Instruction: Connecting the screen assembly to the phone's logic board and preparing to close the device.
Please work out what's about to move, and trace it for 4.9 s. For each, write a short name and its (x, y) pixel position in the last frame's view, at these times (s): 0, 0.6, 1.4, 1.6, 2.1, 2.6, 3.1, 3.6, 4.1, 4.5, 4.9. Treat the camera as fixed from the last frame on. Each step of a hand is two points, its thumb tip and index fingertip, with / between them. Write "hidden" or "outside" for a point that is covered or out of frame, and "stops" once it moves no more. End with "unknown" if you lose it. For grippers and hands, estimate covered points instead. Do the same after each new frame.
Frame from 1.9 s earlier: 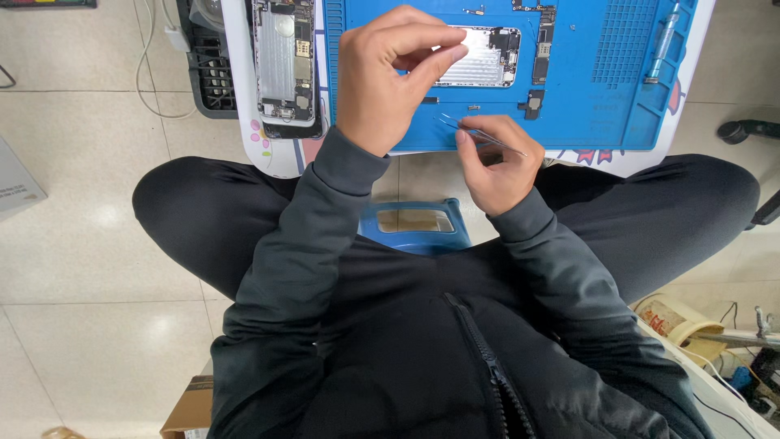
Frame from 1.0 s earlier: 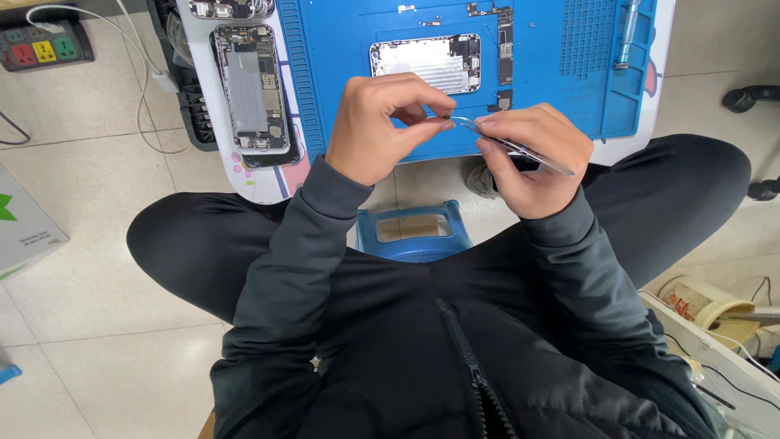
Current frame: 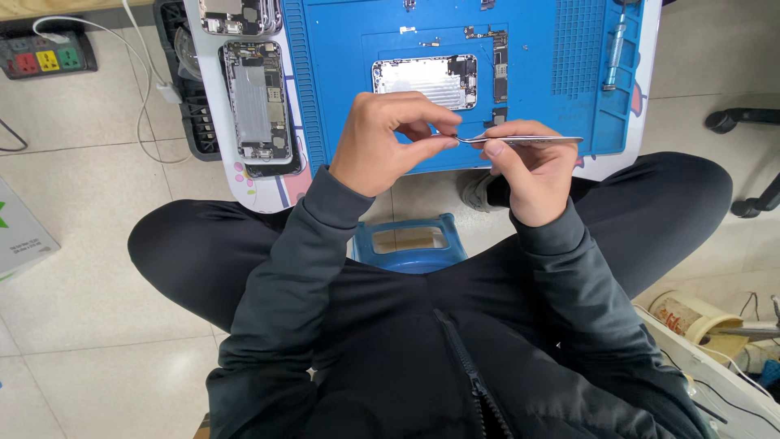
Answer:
curved metal tweezers: (522, 140) (528, 141) (515, 154) (516, 155) (514, 138) (506, 140) (539, 163) (529, 169) (527, 168) (535, 150) (515, 181)
tiny black phone part: (455, 137) (454, 129) (455, 145) (456, 147) (464, 140) (471, 142) hidden hidden hidden hidden hidden
left hand: (450, 137)/(461, 122) (449, 133)/(456, 103) (456, 146)/(467, 118) (458, 148)/(468, 120) (466, 143)/(474, 129) (471, 145)/(474, 135) (465, 138)/(469, 131) (462, 139)/(476, 135) (464, 142)/(476, 135) (464, 140)/(474, 134) (466, 147)/(477, 143)
right hand: (487, 142)/(488, 136) (493, 138)/(497, 129) (475, 151)/(482, 145) (476, 151)/(481, 145) (495, 141)/(488, 135) (499, 142)/(485, 138) (492, 152)/(505, 148) (490, 152)/(493, 151) (487, 151)/(494, 152) (530, 189)/(523, 129) (499, 180)/(498, 161)

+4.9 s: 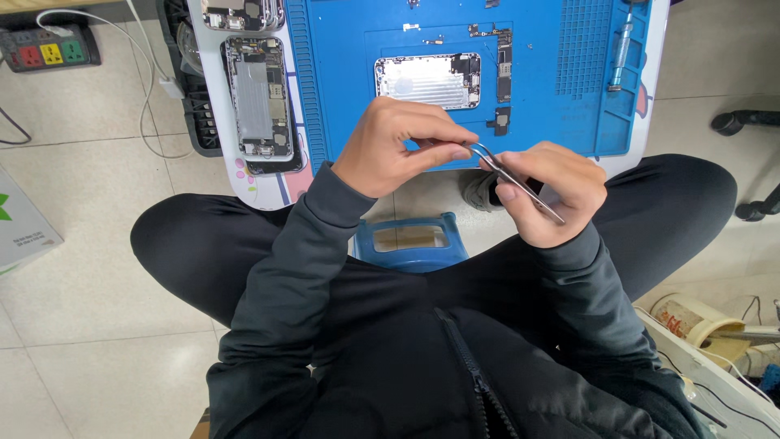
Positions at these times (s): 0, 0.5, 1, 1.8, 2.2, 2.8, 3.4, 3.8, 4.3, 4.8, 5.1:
curved metal tweezers: (517, 182) (526, 183) (525, 180) (476, 187) (412, 183) (412, 179) (411, 180) (414, 185) (446, 178) stops
tiny black phone part: hidden (473, 150) (471, 148) (429, 148) (391, 147) (399, 141) stops
left hand: (468, 146)/(479, 143) (466, 147)/(480, 148) (467, 149)/(479, 149) (414, 138)/(426, 124) (365, 143)/(366, 140) (387, 139)/(388, 143) stops
right hand: (500, 180)/(500, 161) (505, 177)/(503, 174) (507, 175)/(503, 173) (466, 174)/(454, 171) (406, 179)/(398, 170) (402, 175)/(404, 169) (401, 174)/(403, 169) (406, 179)/(404, 172) (437, 167)/(429, 160) stops

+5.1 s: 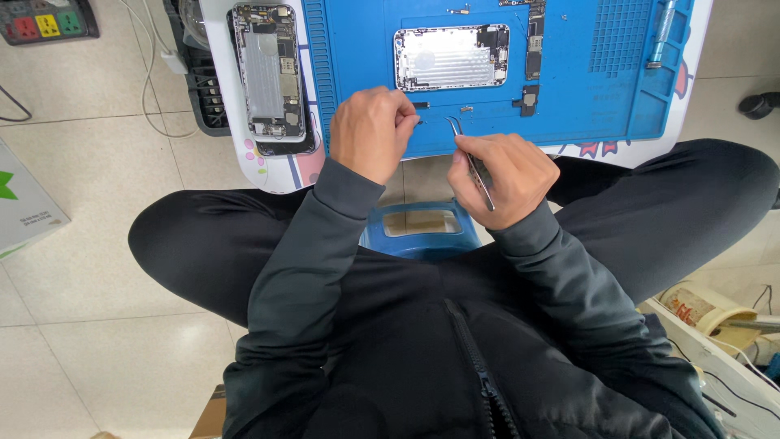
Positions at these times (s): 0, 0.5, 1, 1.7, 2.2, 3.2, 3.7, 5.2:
curved metal tweezers: (472, 163) (501, 147) (576, 102) (568, 113) (563, 115) (616, 59) (631, 15) (616, 18)
left hand: (404, 116)/(408, 119) (395, 85)/(393, 90) (423, 104)/(415, 96) (423, 101)/(419, 100) (420, 104)/(416, 100) (432, 84)/(423, 75) (442, 72)/(441, 78) (451, 61)/(430, 79)
right hand: (461, 150)/(453, 143) (487, 137)/(496, 120) (563, 105)/(568, 96) (556, 109)/(561, 101) (551, 109)/(555, 103) (630, 98)/(606, 64) (628, 26)/outside unknown

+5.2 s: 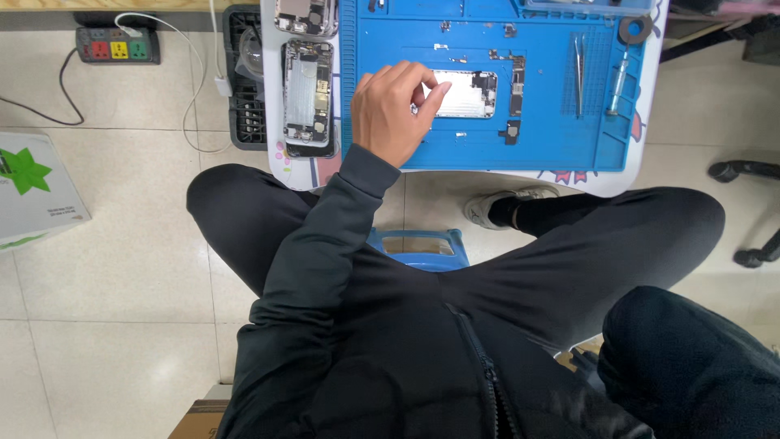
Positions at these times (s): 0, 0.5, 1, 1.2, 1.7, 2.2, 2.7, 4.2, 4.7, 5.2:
blue precision screwdriver: (618, 84) (618, 84) (618, 84) (618, 84) (619, 83) (632, 61) (628, 19) (572, 57) (537, 78) (511, 98)
left hand: (444, 86)/(427, 99) (444, 94)/(428, 106) (447, 101)/(443, 83) (454, 103)/(453, 82) (476, 131)/(477, 113) (473, 145)/(476, 131) (427, 146)/(429, 139) (471, 129)/(466, 102) (486, 147)/(478, 110) (488, 147)/(478, 110)

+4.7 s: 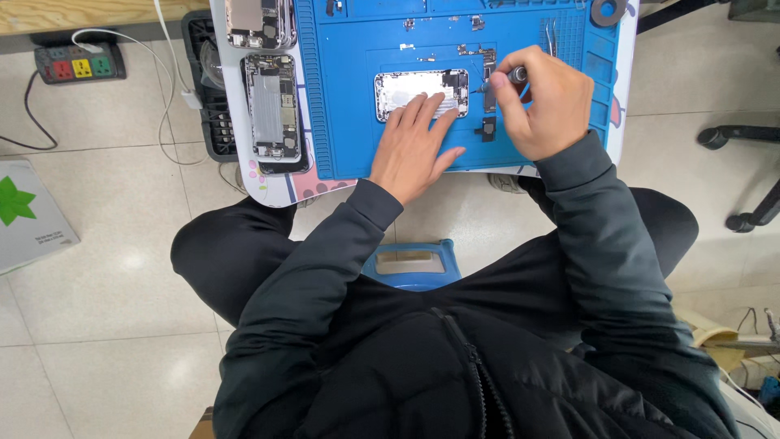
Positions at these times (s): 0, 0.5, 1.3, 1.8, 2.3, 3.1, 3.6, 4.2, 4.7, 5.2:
blue precision screwdriver: (508, 78) (484, 98) (482, 101) (477, 88) (472, 89) (469, 88) (466, 90) (468, 89) stops
right hand: (493, 75)/(500, 77) (473, 97)/(480, 93) (476, 94)/(479, 97) (479, 85)/(480, 84) (471, 87)/(472, 84) (471, 87)/(465, 75) (466, 86)/(462, 72) (464, 85)/(471, 76) (468, 87)/(466, 76) (468, 90)/(465, 72)

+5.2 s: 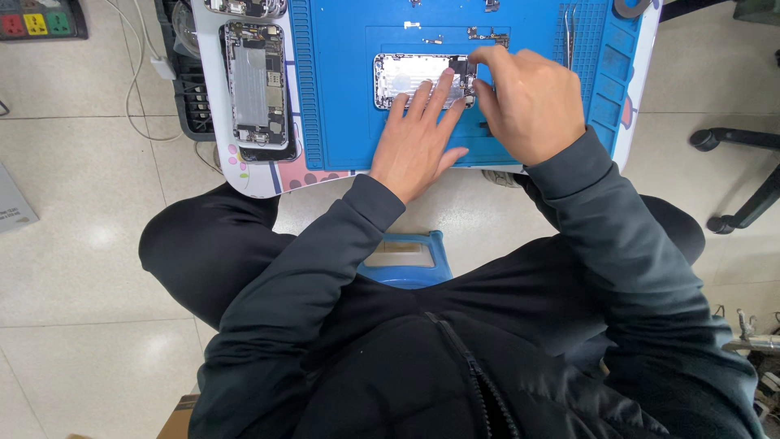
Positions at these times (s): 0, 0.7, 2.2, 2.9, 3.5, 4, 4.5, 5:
blue precision screwdriver: (483, 74) (485, 83) (487, 92) (489, 93) (494, 87) (576, 76) (530, 83) (532, 85)
left hand: (466, 149)/(462, 96) (466, 149)/(461, 97) (466, 151)/(461, 97) (466, 152)/(461, 97) (466, 151)/(461, 97) (466, 109)/(463, 80) (472, 100)/(477, 65) (470, 97)/(473, 65)
right hand: (478, 79)/(477, 59) (478, 87)/(485, 74) (488, 92)/(481, 81) (489, 94)/(483, 82) (489, 88)/(485, 72) (566, 54)/(572, 64) (531, 63)/(528, 75) (528, 65)/(527, 76)

